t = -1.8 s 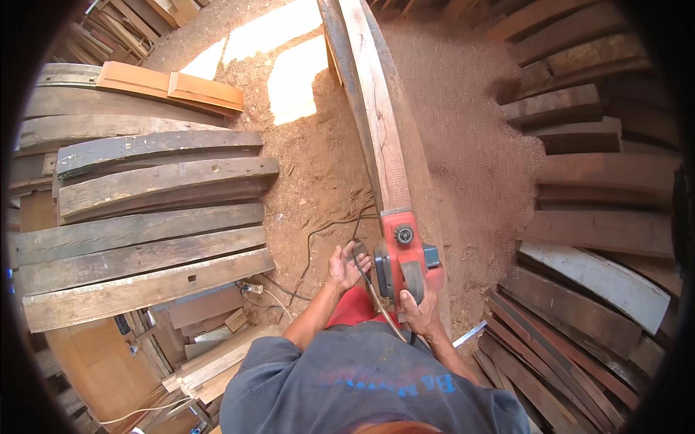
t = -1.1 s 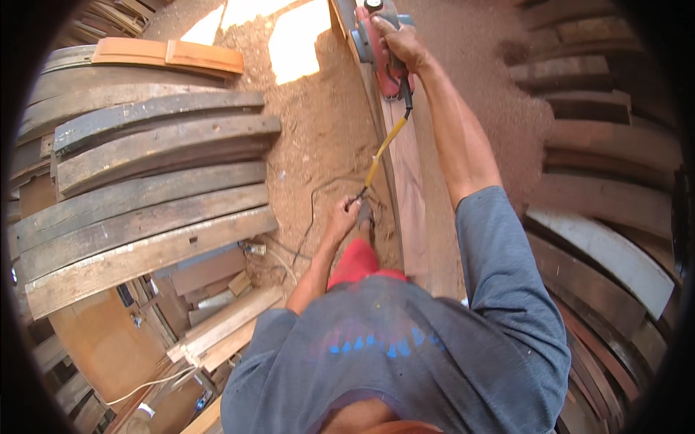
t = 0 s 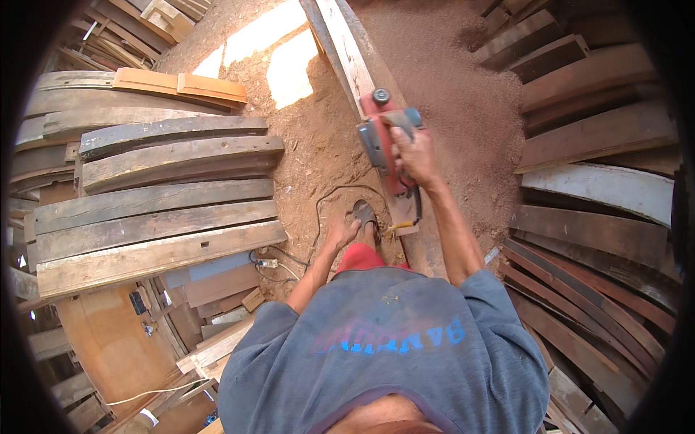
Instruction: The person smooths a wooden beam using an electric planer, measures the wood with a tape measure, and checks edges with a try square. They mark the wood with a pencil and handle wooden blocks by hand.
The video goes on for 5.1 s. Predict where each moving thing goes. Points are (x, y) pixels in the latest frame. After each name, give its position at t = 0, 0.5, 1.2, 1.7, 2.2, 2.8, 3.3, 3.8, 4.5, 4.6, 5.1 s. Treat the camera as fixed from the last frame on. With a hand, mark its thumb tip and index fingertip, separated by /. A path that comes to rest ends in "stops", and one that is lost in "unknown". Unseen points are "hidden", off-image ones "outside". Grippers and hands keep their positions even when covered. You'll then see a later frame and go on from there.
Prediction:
red electric planer: (389, 139) (464, 237) (438, 236) stops
long pale wooden beam: (356, 76) (380, 123) (358, 156) (333, 88) (346, 70) (313, 101) (317, 108) (342, 101) (308, 113) (315, 112) (317, 116)
yellow tape measure: hidden hidden hidden hidden hidden hidden hidden hidden (463, 223) (443, 209) (380, 177)
black and yellow power cord: (397, 227) (436, 297) hidden hidden hidden hidden hidden hidden hidden hidden hidden
left hand: (359, 224)/(348, 212) (419, 203)/(382, 186) (363, 215)/(378, 190) (287, 155)/(365, 95) (285, 128)/(361, 72) (278, 141)/(347, 100) (309, 143)/(368, 112) (322, 156)/(371, 132) (289, 215)/(342, 199) (300, 210)/(339, 198) (296, 169)/(289, 161)
right hand: (393, 130)/(389, 139) (460, 231)/(458, 236) (436, 237)/(433, 249) (457, 245)/(463, 237) (453, 300)/(467, 296) (459, 331)/(473, 338) (449, 349)/(459, 360) (461, 349)/(467, 354) (496, 214)/(452, 209) (474, 195)/(427, 194) (371, 181)/(379, 165)

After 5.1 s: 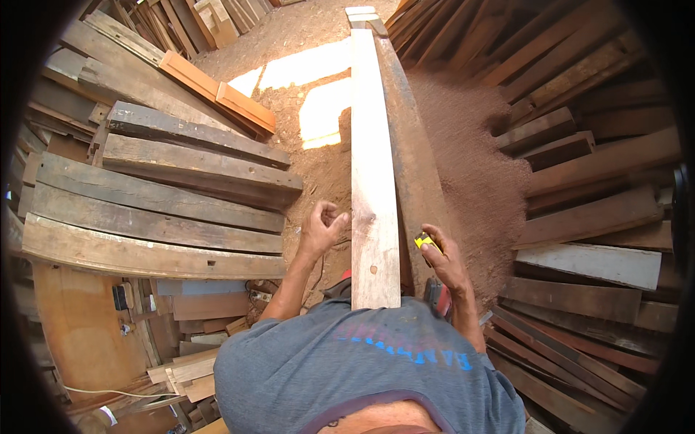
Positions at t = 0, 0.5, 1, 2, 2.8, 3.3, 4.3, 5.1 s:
long pale wooden beam: (372, 168) (372, 168) (372, 168) (372, 168) (372, 168) (372, 168) (399, 191) (403, 203)
yellow tape measure: (425, 242) (400, 247) (443, 243) (431, 166) (433, 152) (431, 159) hidden hidden
metal try square: (485, 318) (485, 318) (485, 318) (485, 318) (485, 318) (485, 318) (485, 318) (457, 239)
left hand: (348, 218)/(338, 209) (344, 236)/(345, 235) (338, 236)/(335, 240) (336, 171)/(329, 164) (346, 164)/(345, 149) (348, 171)/(344, 160) (385, 215)/(426, 206) (394, 257)/(407, 243)
right hand: (421, 244)/(423, 231) (394, 258)/(387, 230) (440, 256)/(432, 232) (429, 173)/(426, 159) (430, 159)/(424, 145) (429, 167)/(427, 152) (441, 376)/(450, 380) (462, 335)/(472, 335)

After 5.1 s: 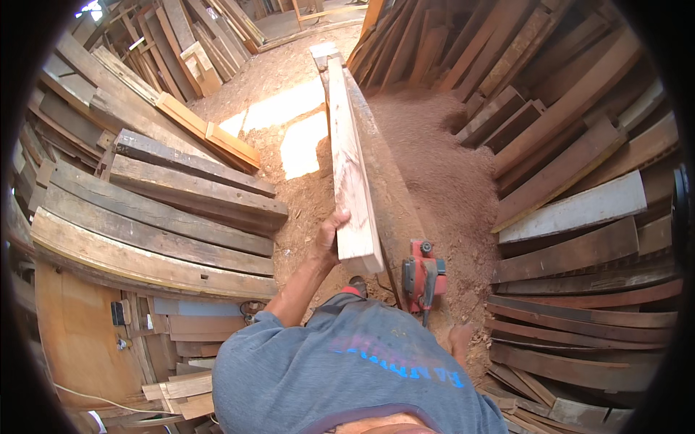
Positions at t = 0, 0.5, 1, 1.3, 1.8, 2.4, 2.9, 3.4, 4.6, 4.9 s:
red electric planer: (424, 277) (424, 277) (424, 277) (424, 277) (424, 277) (424, 277) (424, 277) (424, 277) (391, 265) (379, 222)
long pale wooden beam: (351, 174) (315, 187) (314, 182) (314, 179) (307, 169) (299, 174) (339, 196) (359, 198) (357, 142) (357, 142)
metal try square: (406, 233) (359, 138) (309, 163) (305, 161) (312, 146) (330, 136) (469, 281) (453, 315) (443, 283) (443, 283)
black and yellow power cord: hidden hidden hidden hidden hidden hidden hidden hidden (403, 342) (396, 321)
left hand: (347, 214)/(363, 210) (308, 275)/(322, 258) (309, 281)/(324, 262) (311, 282)/(324, 263) (310, 279)/(323, 258) (310, 283)/(318, 261) (342, 280)/(352, 268) (362, 279)/(366, 266) (391, 335)/(397, 329) (386, 333)/(392, 327)
right hand: (457, 323)/(468, 322) (388, 164)/(391, 157) (347, 172)/(340, 165) (346, 172)/(340, 166) (352, 159)/(343, 152) (352, 158)/(354, 155) (456, 296)/(457, 297) (442, 326)/(444, 324) (391, 278)/(392, 282) (377, 224)/(380, 230)

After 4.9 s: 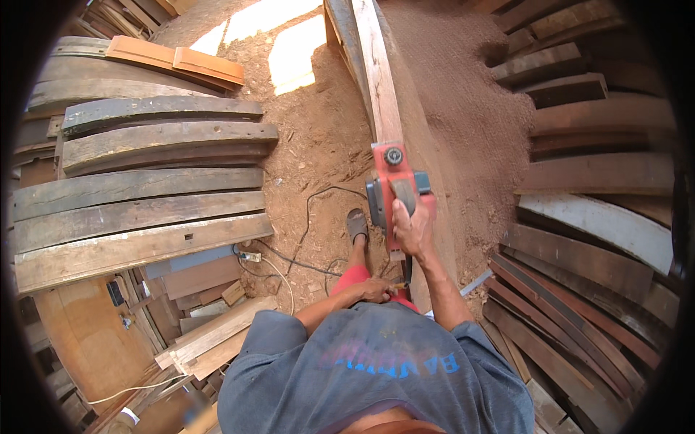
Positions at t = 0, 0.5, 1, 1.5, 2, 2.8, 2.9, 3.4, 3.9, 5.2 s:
red electric planer: (397, 193) (384, 64) (413, 169) (413, 275) (411, 221) (399, 142) (397, 134) (387, 86) (376, 52) outside
black and yellow power cord: (400, 285) (384, 158) (386, 257) (381, 315) (377, 297) (379, 240) (379, 231) (364, 171) (327, 85) outside
left hand: (388, 299)/(395, 292) (356, 235)/(357, 229) (330, 256)/(328, 255) (338, 279)/(334, 277) (328, 276)/(322, 276) (336, 262)/(329, 264) (336, 259)/(330, 262) (308, 212)/(306, 215) (255, 151)/(249, 149) (349, 38)/(337, 42)
right hand: (395, 202)/(397, 202) (381, 46)/(383, 60) (425, 157)/(415, 168) (410, 295)/(410, 288) (407, 228)/(407, 225) (398, 128)/(397, 130) (396, 117)/(396, 124) (385, 66)/(387, 81) (374, 30)/(377, 49) outside

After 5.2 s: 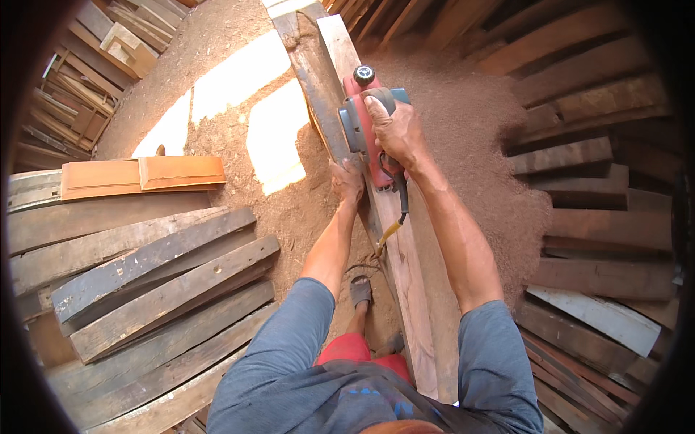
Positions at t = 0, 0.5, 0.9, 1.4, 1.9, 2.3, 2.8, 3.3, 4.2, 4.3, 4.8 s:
red electric planer: (371, 125) (360, 92) (353, 71) (343, 52) (332, 34) (346, 37) (445, 294) (453, 387) (429, 392) (429, 387) (425, 367)
long pale wooden beam: (391, 217) (391, 217) (391, 217) (391, 217) (391, 217) (391, 217) (391, 217) (393, 227) (410, 254) stops
black and yellow power cord: (388, 233) (388, 233) (388, 233) (388, 233) (388, 233) (388, 233) (388, 233) (388, 233) (429, 415) (427, 410) (401, 372)
left hand: (347, 161)/(330, 162) (348, 166)/(330, 165) (350, 170)/(331, 167) (351, 173)/(332, 171) (353, 177)/(333, 175) (350, 173)/(330, 172) (335, 164)/(318, 165) (410, 306)/(399, 285) (420, 400)/(428, 391) (419, 397)/(425, 388) (375, 355)/(371, 354)
right hand: (368, 99)/(373, 114) (352, 66)/(362, 83) (348, 46)/(354, 58) (336, 21)/(343, 38) (326, 3)/(331, 18) (349, 13)/(346, 25) (466, 298)/(454, 296) (460, 399)/(452, 388) (430, 403)/(429, 388) (430, 397)/(428, 380) (425, 375)/(424, 360)

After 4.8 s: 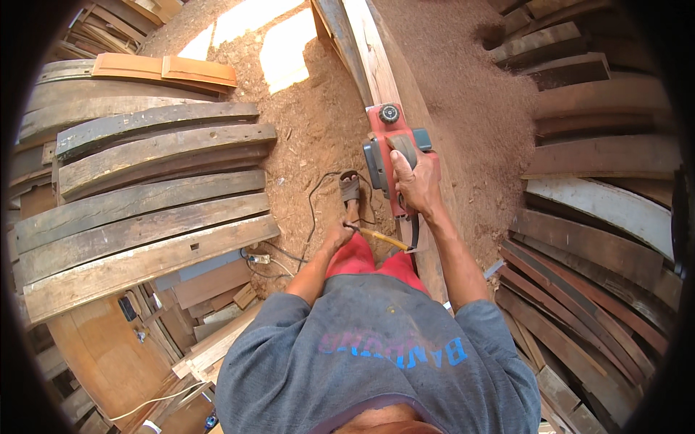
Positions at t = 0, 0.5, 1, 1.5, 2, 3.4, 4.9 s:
red electric planer: (394, 155) (382, 113) (368, 60) (352, 20) outside outside (485, 236)
black and yellow power cord: (380, 237) (346, 184) (344, 151) (355, 119) (375, 95) (375, 95) hidden
left hand: (355, 227)/(351, 227) (285, 153)/(277, 154) (293, 158)/(286, 158) (320, 132)/(316, 127) (339, 59)/(327, 60) (339, 29)/(323, 35) (402, 202)/(377, 190)
right hand: (393, 153)/(395, 155) (380, 101)/(382, 108) (362, 39)/(369, 60) outside/(356, 21) outside outside (481, 227)/(477, 231)

